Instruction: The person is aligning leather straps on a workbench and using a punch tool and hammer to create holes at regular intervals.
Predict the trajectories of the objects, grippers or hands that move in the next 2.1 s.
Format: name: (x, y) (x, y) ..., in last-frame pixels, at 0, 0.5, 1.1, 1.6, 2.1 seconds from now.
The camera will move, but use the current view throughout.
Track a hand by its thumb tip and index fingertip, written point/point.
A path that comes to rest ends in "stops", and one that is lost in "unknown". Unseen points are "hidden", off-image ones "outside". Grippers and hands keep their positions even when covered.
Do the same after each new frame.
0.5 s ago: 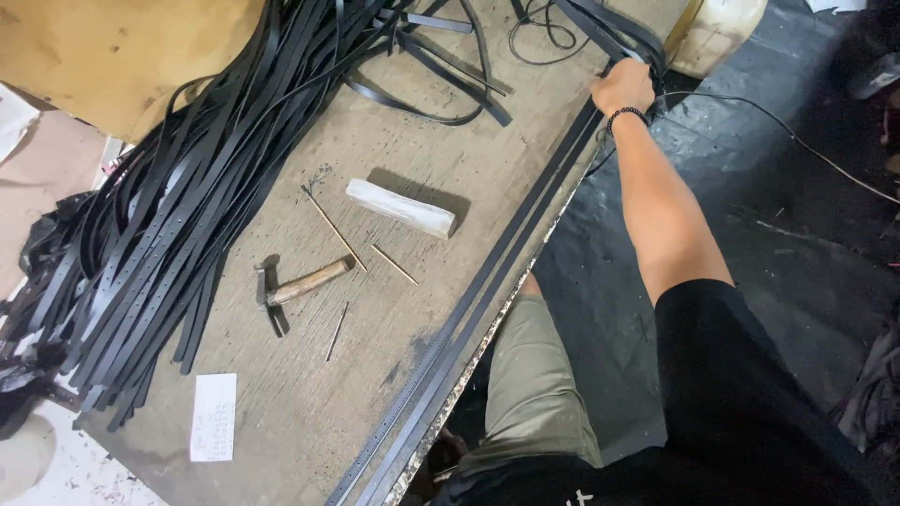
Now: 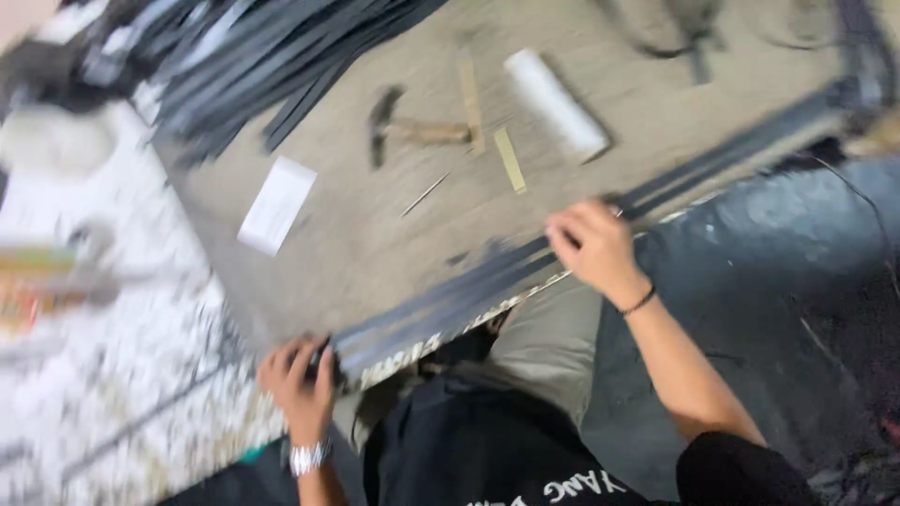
long black leather strap: (541, 245) (492, 268) (491, 260) stops
left hand: (328, 347)/(326, 339) (331, 350)/(322, 338) (350, 340)/(355, 329) (359, 339)/(366, 333) (360, 338)/(366, 325)
right hand: (557, 221)/(558, 228) (482, 275)/(475, 275) (509, 250)/(501, 254) (512, 255)/(505, 252) (514, 254)/(510, 252)

